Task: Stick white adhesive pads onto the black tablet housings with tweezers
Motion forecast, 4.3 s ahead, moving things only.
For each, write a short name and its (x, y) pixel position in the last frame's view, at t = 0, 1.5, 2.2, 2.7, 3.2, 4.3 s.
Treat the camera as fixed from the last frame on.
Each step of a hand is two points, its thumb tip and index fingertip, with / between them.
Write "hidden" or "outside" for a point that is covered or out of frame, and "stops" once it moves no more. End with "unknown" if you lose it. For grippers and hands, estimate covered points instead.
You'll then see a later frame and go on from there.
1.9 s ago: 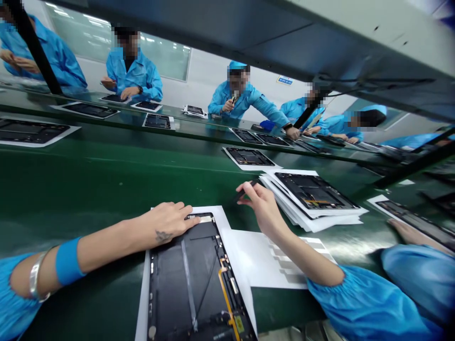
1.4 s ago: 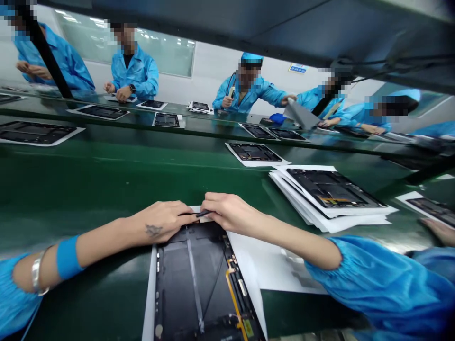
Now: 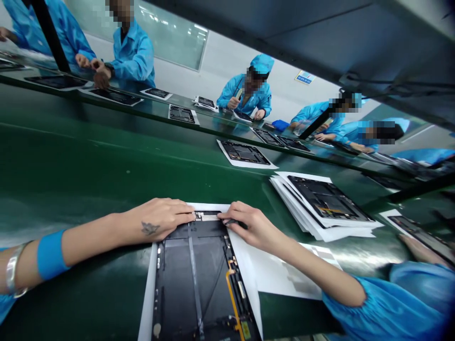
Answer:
black tweezers: (229, 222) (314, 214) (326, 214) (370, 219) (378, 278) (342, 265)
black tablet housing on white paper: (201, 279) (157, 124) stops
black tablet housing on white paper: (245, 153) (245, 153) (242, 142) hidden hidden (198, 274)
left hand: (179, 221)/(196, 221) (154, 127)/(155, 117) (206, 144)/(210, 146) unknown
right hand: (224, 221)/(214, 221) (306, 207)/(283, 206) (324, 206)/(300, 205) (360, 211)/(337, 207) (372, 277)/(345, 267) (335, 265)/(320, 269)

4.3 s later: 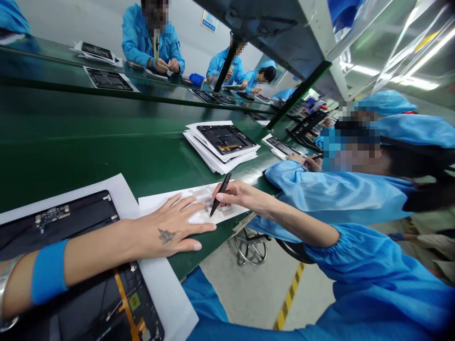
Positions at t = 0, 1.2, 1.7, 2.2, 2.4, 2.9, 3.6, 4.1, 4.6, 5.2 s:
black tweezers: (220, 194) (98, 173) (95, 174) (96, 174) (95, 175) (94, 174) (115, 175) (99, 203) (99, 205) (132, 175)
white adhesive pad: hidden (93, 208) (92, 208) (93, 209) (92, 210) (91, 209) (94, 209) hidden hidden (102, 208)
left hand: (199, 247)/(216, 229) (53, 223)/(81, 217) (53, 226)/(83, 220) (50, 227)/(80, 221) (50, 226)/(81, 220) (52, 226)/(81, 221) (49, 225)/(86, 215) (50, 224)/(83, 219) (51, 226)/(83, 220) (64, 223)/(95, 212)
right hand: (214, 197)/(212, 203) (73, 177)/(101, 187) (71, 177)/(103, 187) (71, 179)/(102, 187) (69, 180)/(101, 187) (68, 180)/(103, 187) (95, 179)/(107, 189) (80, 210)/(78, 215) (81, 212)/(81, 217) (118, 176)/(127, 187)

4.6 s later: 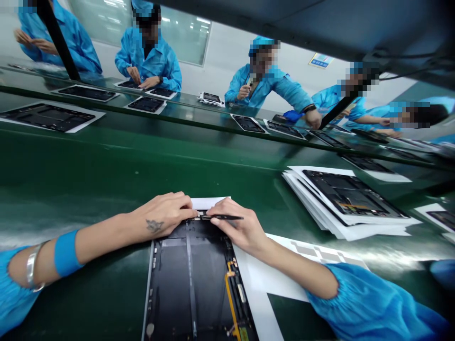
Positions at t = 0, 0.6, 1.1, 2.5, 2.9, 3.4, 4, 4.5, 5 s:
black tweezers: (223, 217) (242, 199) (242, 200) (224, 215) (234, 227) (211, 223) (278, 233) (273, 231) hidden
black tablet housing on white paper: (195, 278) (195, 278) (195, 278) (195, 278) (195, 278) (195, 278) (194, 257) (180, 129) (165, 132)
black tablet housing on white paper: hidden hidden hidden hidden hidden hidden (313, 148) (313, 148) (303, 147)
white adhesive pad: hidden (213, 217) (213, 216) (211, 218) (211, 218) (212, 211) (214, 203) hidden hidden
left hand: (181, 213)/(195, 218) (189, 216)/(203, 216) (187, 215)/(203, 217) (180, 218)/(199, 220) (180, 218)/(198, 221) (184, 214)/(198, 216) (187, 186)/(178, 193) (159, 119)/(152, 113) (208, 176)/(217, 174)
right hand: (213, 217)/(207, 219) (233, 197)/(231, 206) (232, 199)/(231, 209) (223, 215)/(217, 219) (231, 223)/(217, 222) (211, 219)/(198, 218) (281, 229)/(264, 226) (282, 231)/(266, 226) (257, 146)/(260, 140)

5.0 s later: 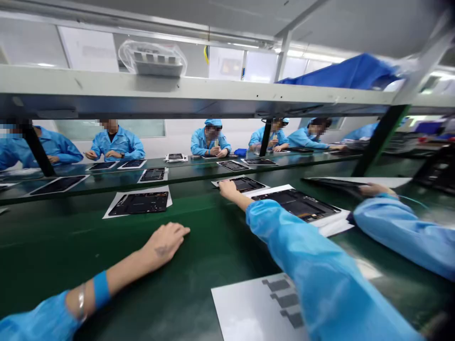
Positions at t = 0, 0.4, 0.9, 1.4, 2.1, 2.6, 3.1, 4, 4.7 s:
black tweezers: hidden hidden hidden (348, 280) (314, 283) (305, 280) (308, 249) (190, 243) (191, 243)
black tablet housing on white paper: (243, 185) (234, 186) (191, 248) (174, 339) outside stops
white adhesive pad: hidden hidden hidden hidden hidden hidden (273, 269) (178, 268) (179, 268)
left hand: (177, 234)/(186, 229) (180, 237)/(190, 232) (159, 271)/(171, 279) outside outside outside outside/(306, 327) (149, 282)/(166, 274) (149, 282)/(167, 273)
right hand: (215, 192)/(216, 186) (214, 196)/(215, 191) (227, 242)/(223, 243) (338, 274)/(323, 280) (303, 278)/(306, 292) (295, 276)/(303, 294) (307, 246)/(299, 255) (182, 241)/(189, 255) (181, 240)/(188, 254)

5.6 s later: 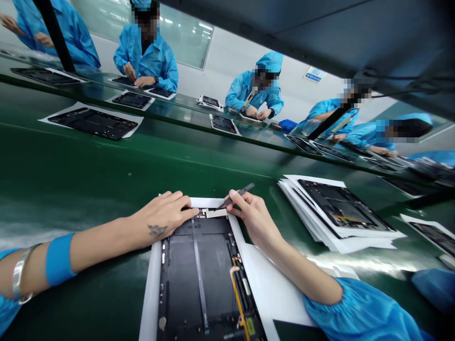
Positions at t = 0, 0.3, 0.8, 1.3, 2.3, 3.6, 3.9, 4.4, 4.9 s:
black tweezers: (237, 196) (236, 196) (235, 196) (237, 199) (232, 208) (224, 191) (208, 211) (217, 211) (232, 224)
left hand: (180, 212)/(196, 212) (181, 212)/(196, 212) (180, 212)/(200, 213) (182, 214)/(200, 213) (183, 214)/(195, 216) (193, 214)/(217, 214) (179, 219)/(197, 216) stops
right hand: (230, 190)/(229, 206) (229, 190)/(229, 207) (228, 190)/(226, 206) (229, 194)/(225, 205) (221, 207)/(216, 214) (221, 195)/(217, 201) (208, 214)/(209, 221) (222, 214)/(220, 219) (227, 221)/(216, 223)

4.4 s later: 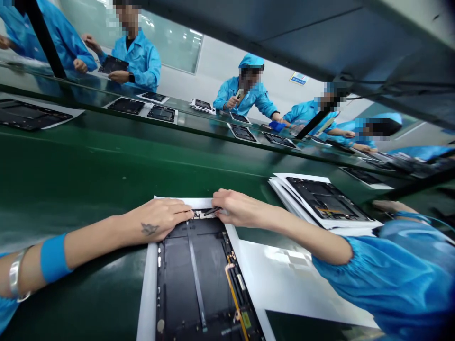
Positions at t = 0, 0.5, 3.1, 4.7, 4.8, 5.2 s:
black tweezers: (213, 210) (227, 222) hidden hidden hidden outside
black tablet housing on white paper: (201, 278) (201, 278) (158, 132) (181, 147) stops
black tablet housing on white paper: (327, 199) (327, 199) (338, 193) hidden hidden (207, 269)
left hand: (178, 219)/(194, 218) (177, 219)/(194, 218) (186, 137)/(186, 129) unknown
right hand: (217, 213)/(216, 217) (223, 219)/(212, 221) (314, 193)/(309, 196) (355, 228)/(336, 215) (352, 230)/(332, 217) outside/(399, 270)

